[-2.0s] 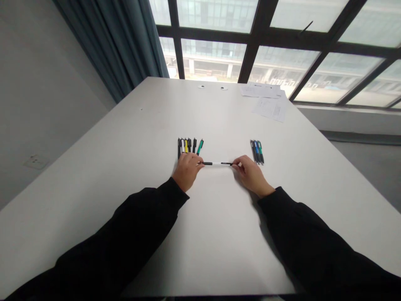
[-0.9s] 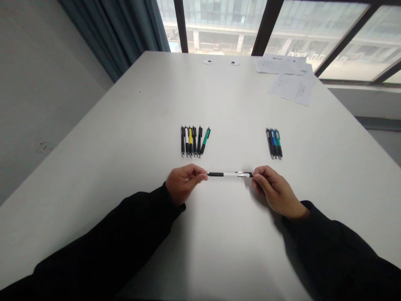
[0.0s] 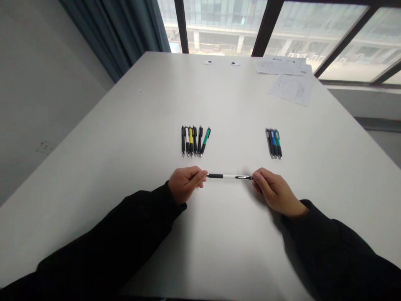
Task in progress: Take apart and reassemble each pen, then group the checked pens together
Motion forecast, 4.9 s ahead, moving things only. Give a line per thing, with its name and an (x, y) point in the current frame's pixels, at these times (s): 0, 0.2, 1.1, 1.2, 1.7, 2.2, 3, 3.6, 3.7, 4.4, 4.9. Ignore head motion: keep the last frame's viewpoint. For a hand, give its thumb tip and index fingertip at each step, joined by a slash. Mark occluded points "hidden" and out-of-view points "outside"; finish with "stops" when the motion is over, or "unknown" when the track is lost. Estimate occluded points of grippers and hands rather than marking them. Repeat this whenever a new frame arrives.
white pen with black grip: (229, 176) (229, 177) (230, 174) (230, 173) (230, 173) (239, 196) (202, 201) (202, 191) (202, 191) (208, 179) (205, 180)
left hand: (206, 171)/(204, 183) (206, 171)/(202, 185) (208, 173)/(206, 176) (208, 175)/(206, 174) (209, 177)/(207, 174) (231, 220)/(235, 208) (231, 196)/(216, 206) (228, 188)/(224, 202) (228, 188)/(225, 201) (231, 187)/(232, 184) (231, 192)/(228, 191)
right hand: (254, 175)/(258, 189) (253, 175)/(258, 189) (254, 174)/(255, 181) (253, 175)/(254, 180) (252, 175)/(253, 176) (251, 174)/(250, 170) (231, 193)/(238, 202) (233, 190)/(232, 195) (233, 189)/(233, 193) (236, 191)/(234, 191) (236, 202)/(232, 196)

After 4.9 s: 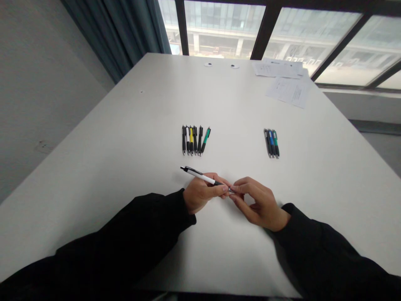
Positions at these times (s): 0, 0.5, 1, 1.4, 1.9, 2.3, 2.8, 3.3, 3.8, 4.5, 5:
white pen with black grip: (205, 178) (202, 177) (201, 175) (204, 177) (201, 175) (196, 174) (195, 172) (196, 172) (196, 172) (196, 172) (199, 174)
silver pen tip cone: (231, 190) (232, 190) (234, 179) stops
left hand: (230, 189)/(227, 189) (224, 178)/(215, 185) (224, 177)/(214, 184) (227, 179)/(222, 184) (226, 177)/(218, 184) (222, 177)/(210, 182) (221, 175)/(209, 181) (220, 175)/(210, 181) (219, 175)/(210, 181) (219, 175)/(210, 181) (224, 176)/(216, 182)
right hand: (235, 199)/(230, 193) (237, 196)/(232, 192) (236, 184)/(231, 178) (233, 193)/(229, 186) (238, 192)/(237, 190) (244, 193)/(245, 192) (240, 186)/(238, 186) (241, 184)/(240, 184) (241, 184)/(238, 184) (240, 183)/(239, 183) (237, 190)/(234, 188)

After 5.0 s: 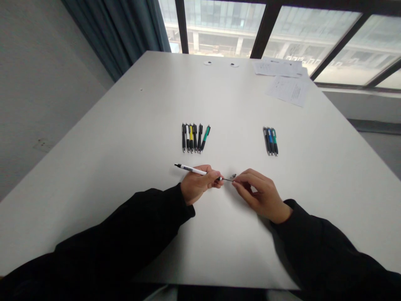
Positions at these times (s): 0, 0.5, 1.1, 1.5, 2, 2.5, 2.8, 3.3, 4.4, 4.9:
white pen with black grip: (199, 171) (192, 168) (193, 167) (192, 167) (211, 186) (229, 185) (228, 184) (229, 180) stops
left hand: (223, 173)/(216, 179) (214, 165)/(205, 173) (215, 166)/(205, 174) (215, 166)/(205, 174) (233, 196)/(228, 198) (218, 188)/(218, 184) (217, 185)/(219, 179) (214, 180)/(217, 177) (204, 174)/(209, 173) (206, 169)/(210, 170)
right hand: (237, 188)/(233, 186) (250, 185)/(250, 187) (249, 184)/(249, 186) (249, 184)/(250, 185) (233, 204)/(232, 202) (250, 189)/(251, 189) (247, 191)/(247, 191) (247, 186)/(246, 186) (251, 180)/(252, 181) (248, 186)/(247, 184)

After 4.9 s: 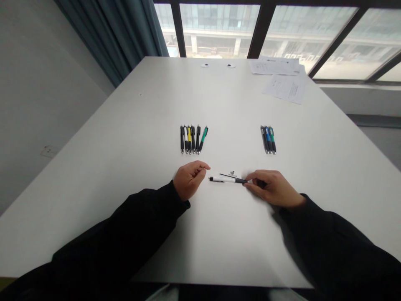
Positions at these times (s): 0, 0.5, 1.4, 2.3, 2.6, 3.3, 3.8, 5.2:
white pen with black grip: (228, 180) (229, 178) (203, 169) (210, 198) (222, 205) (223, 208) (224, 206) (219, 201)
small metal spring: hidden hidden (232, 176) (232, 176) (232, 176) (232, 176) (232, 176) (245, 179)
thin black ink refill: (232, 176) (232, 176) (233, 180) (250, 172) (257, 177) (253, 177) (241, 186) hidden
left hand: (204, 170)/(209, 170) (217, 182)/(217, 179) (211, 167)/(209, 172) (225, 196)/(229, 198) (224, 200)/(237, 203) (231, 214)/(224, 206) (232, 210)/(224, 201) (225, 196)/(232, 186)
right hand: (247, 185)/(246, 183) (249, 178)/(248, 181) (244, 184)/(243, 186) (262, 181)/(259, 176) (266, 166)/(263, 170) (262, 166)/(260, 168) (244, 188)/(239, 179) (246, 176)/(248, 184)

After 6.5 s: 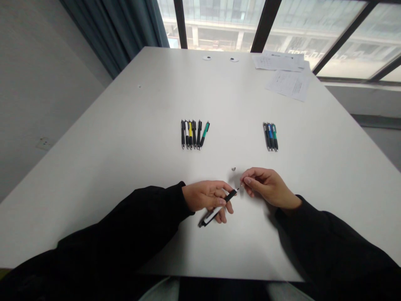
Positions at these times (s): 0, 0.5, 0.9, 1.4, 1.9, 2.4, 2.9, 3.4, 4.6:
silver pen tip cone: (234, 169) (234, 169) (234, 169) (234, 169) (234, 169) (244, 178) (240, 186) (239, 189) (239, 193)
left hand: (230, 203)/(234, 197) (230, 202)/(233, 195) (230, 202)/(233, 195) (230, 201)/(233, 194) (230, 202)/(234, 195) (230, 202)/(234, 195) (229, 203)/(233, 197) (228, 204)/(232, 197) (231, 203)/(232, 206)
right hand: (244, 180)/(242, 183) (245, 178)/(241, 179) (241, 182)/(238, 183) (237, 187)/(235, 187) (238, 179)/(234, 164) (245, 180)/(243, 177) (241, 190)/(237, 186) (238, 192)/(236, 191) (236, 192)/(240, 195)

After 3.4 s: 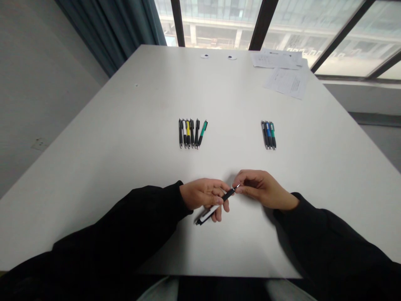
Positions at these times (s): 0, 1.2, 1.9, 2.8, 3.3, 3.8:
white pen with black grip: (216, 207) (215, 206) (215, 207) (235, 165) (237, 166) (233, 163)
left hand: (226, 203)/(231, 196) (229, 202)/(231, 205) (230, 204)/(231, 209) (221, 171)/(219, 167) (222, 174)/(220, 169) (220, 171)/(214, 167)
right hand: (237, 191)/(235, 190) (235, 191)/(239, 194) (231, 193)/(251, 199) (263, 155)/(249, 158) (261, 156)/(251, 159) (262, 152)/(242, 162)

